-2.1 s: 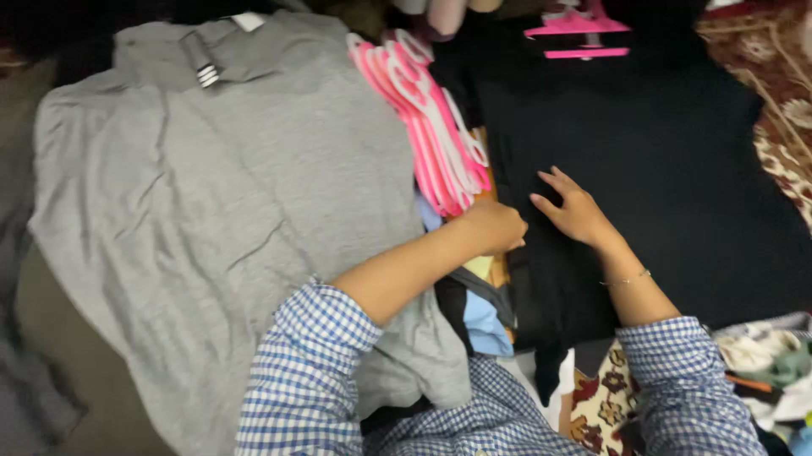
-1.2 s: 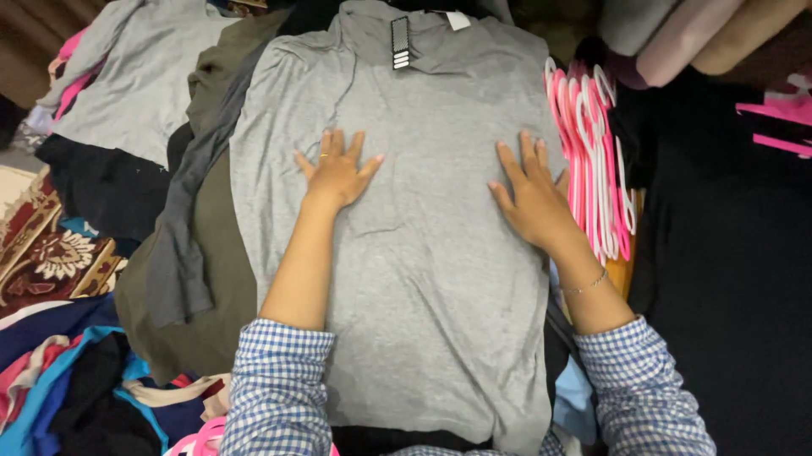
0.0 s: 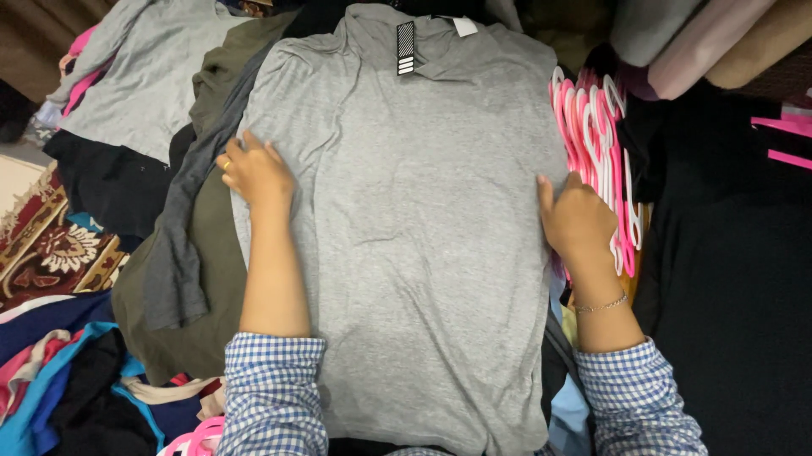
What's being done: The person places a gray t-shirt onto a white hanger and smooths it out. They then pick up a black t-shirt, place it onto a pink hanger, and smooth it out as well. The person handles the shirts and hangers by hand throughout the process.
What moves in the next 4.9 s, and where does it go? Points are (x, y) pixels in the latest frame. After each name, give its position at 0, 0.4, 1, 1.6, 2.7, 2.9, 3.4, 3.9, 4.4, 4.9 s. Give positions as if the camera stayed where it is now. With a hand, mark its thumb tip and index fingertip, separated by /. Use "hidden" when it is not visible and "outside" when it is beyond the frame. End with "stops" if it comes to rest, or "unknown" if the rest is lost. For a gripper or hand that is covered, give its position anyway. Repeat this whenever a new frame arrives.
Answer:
gray t-shirt: (409, 228) (405, 229) (407, 231) (406, 237) (442, 254) (462, 259) (525, 252) (665, 201) (649, 256) (646, 289)
left hand: (269, 148)/(247, 136) (257, 145)/(253, 146) (269, 139)/(258, 118) (274, 153)/(281, 121) (273, 147)/(261, 144) (281, 126)/(270, 130) (387, 108)/(385, 122) (502, 74)/(498, 74) (488, 237)/(483, 231) (507, 270)/(502, 261)
right hand: (538, 182)/(568, 189) (549, 177)/(561, 164) (514, 190)/(509, 181) (504, 225)/(489, 194) (674, 225)/(672, 223) (706, 216)/(688, 225) outside outside outside outside

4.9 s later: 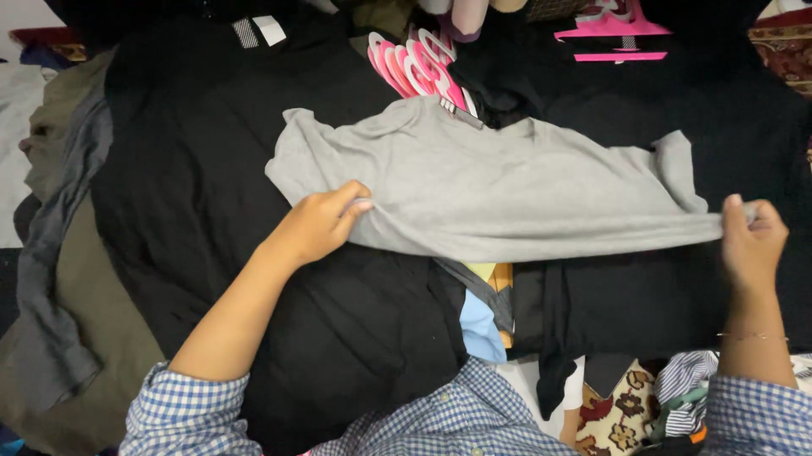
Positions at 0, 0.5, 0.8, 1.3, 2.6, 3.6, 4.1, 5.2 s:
gray t-shirt: (501, 190) (498, 233) (486, 234) stops
white plastic hanger: hidden (468, 102) (468, 102) (468, 102) (462, 88) (461, 65) (418, 43) (455, 59)
left hand: (366, 208)/(364, 204) (394, 233)/(368, 248) (438, 173)/(433, 177) (475, 158)/(481, 140) (492, 141)/(485, 140) (478, 123)/(474, 125) (366, 70)/(383, 82) (429, 127)/(415, 120)
right hand: (734, 196)/(738, 224) (670, 248)/(686, 238) (581, 167)/(590, 158) (484, 141)/(481, 135) (498, 128)/(489, 109) (494, 133)/(492, 121) (493, 135)/(488, 125) (577, 103)/(566, 118)

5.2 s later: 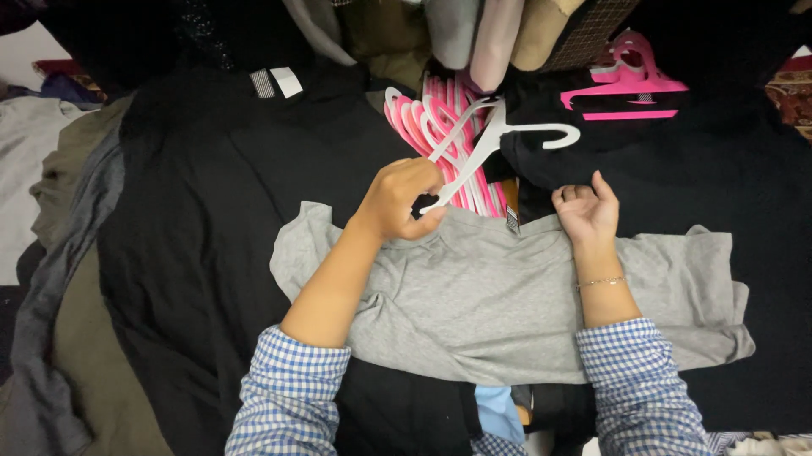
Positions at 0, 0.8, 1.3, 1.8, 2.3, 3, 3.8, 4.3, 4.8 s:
white plastic hanger: (480, 142) (457, 119) (461, 123) (471, 128) (474, 131) (537, 157) (621, 193) (605, 191) (602, 185)
left hand: (450, 210)/(435, 198) (381, 159)/(399, 163) (356, 149)/(380, 146) (354, 147)/(383, 144) (357, 142)/(386, 139) (383, 144)/(419, 143) (438, 224)/(470, 216) (423, 217)/(451, 201) (443, 196)/(461, 190)
right hand: (599, 169)/(587, 182) (548, 176)/(555, 173) (522, 214)/(546, 206) (517, 190)/(518, 214) (532, 200)/(520, 192) (539, 214)/(596, 124) (623, 241)/(625, 163) (609, 236)/(609, 164) (600, 232)/(607, 154)

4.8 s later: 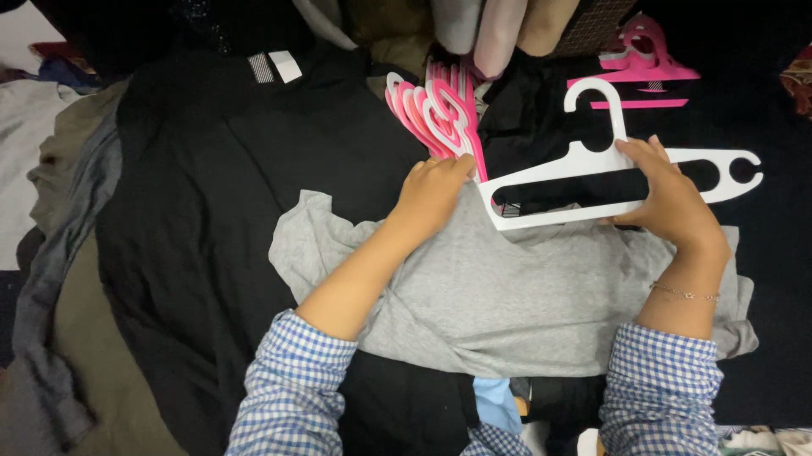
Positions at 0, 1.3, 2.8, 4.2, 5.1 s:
white plastic hanger: (609, 175) (517, 197) (487, 183) (490, 195) (511, 204)
left hand: (445, 185)/(464, 179) (470, 166)/(473, 165) (461, 182)/(448, 173) (455, 200)/(450, 177) (478, 195)/(467, 188)
right hand: (605, 223)/(616, 143) (496, 263)/(504, 164) (487, 217)/(487, 216) (614, 226)/(607, 230) (591, 214)/(575, 216)

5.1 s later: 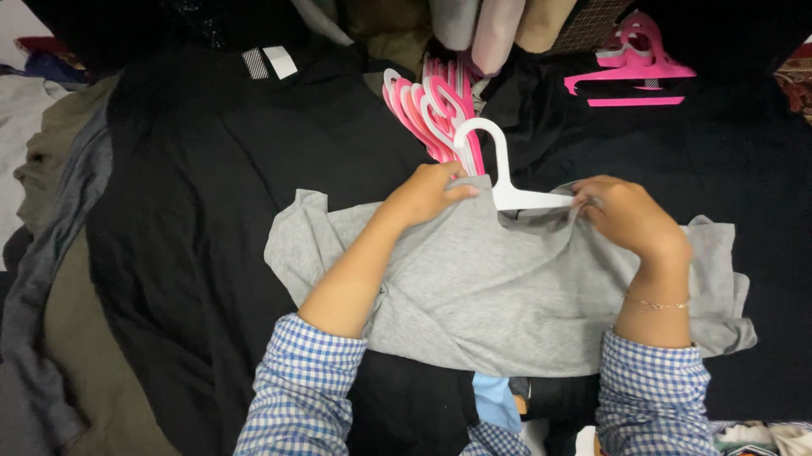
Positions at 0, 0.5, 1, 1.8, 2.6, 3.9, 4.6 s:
gray t-shirt: (497, 285) (500, 288) (498, 285) (509, 272) (587, 238) (660, 225) (662, 221)
white plastic hanger: (510, 200) (512, 205) (536, 187) (529, 166) (647, 128) (664, 95) (657, 103)
left hand: (477, 191)/(466, 184) (477, 186)/(472, 188) (465, 188)/(456, 179) (458, 181)/(436, 174) (571, 144)/(553, 139) (605, 104)/(602, 86) (611, 143)/(607, 97)
right hand: (590, 210)/(574, 213) (521, 222)/(525, 199) (567, 203)/(569, 180) (630, 194)/(662, 176) (758, 327)/(746, 309) outside outside

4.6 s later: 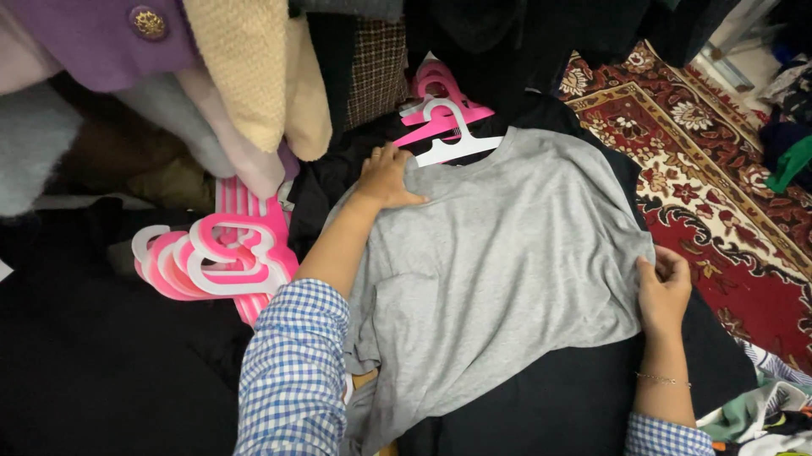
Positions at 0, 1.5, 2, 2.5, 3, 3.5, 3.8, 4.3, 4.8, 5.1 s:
gray t-shirt: (497, 266) (481, 245) (474, 241) (469, 237) (460, 239) (461, 247) (475, 271) (485, 277) (516, 307) (507, 298)
white plastic hanger: (457, 149) (451, 117) (432, 106) stops
left hand: (428, 202)/(410, 156) (415, 172)/(407, 125) (420, 151)/(414, 129) (422, 190)/(419, 173) (405, 301)/(362, 301) (393, 334)/(381, 327) (402, 364)/(401, 364) (424, 404)/(430, 384) outside outside
right hand: (643, 257)/(654, 250) (651, 259)/(665, 250) (633, 259)/(648, 249) (593, 255)/(605, 259) (589, 264)/(588, 269) (592, 300)/(588, 289) (666, 288)/(649, 270) (682, 354)/(677, 351) (783, 338)/(791, 340) (739, 347)/(744, 352)

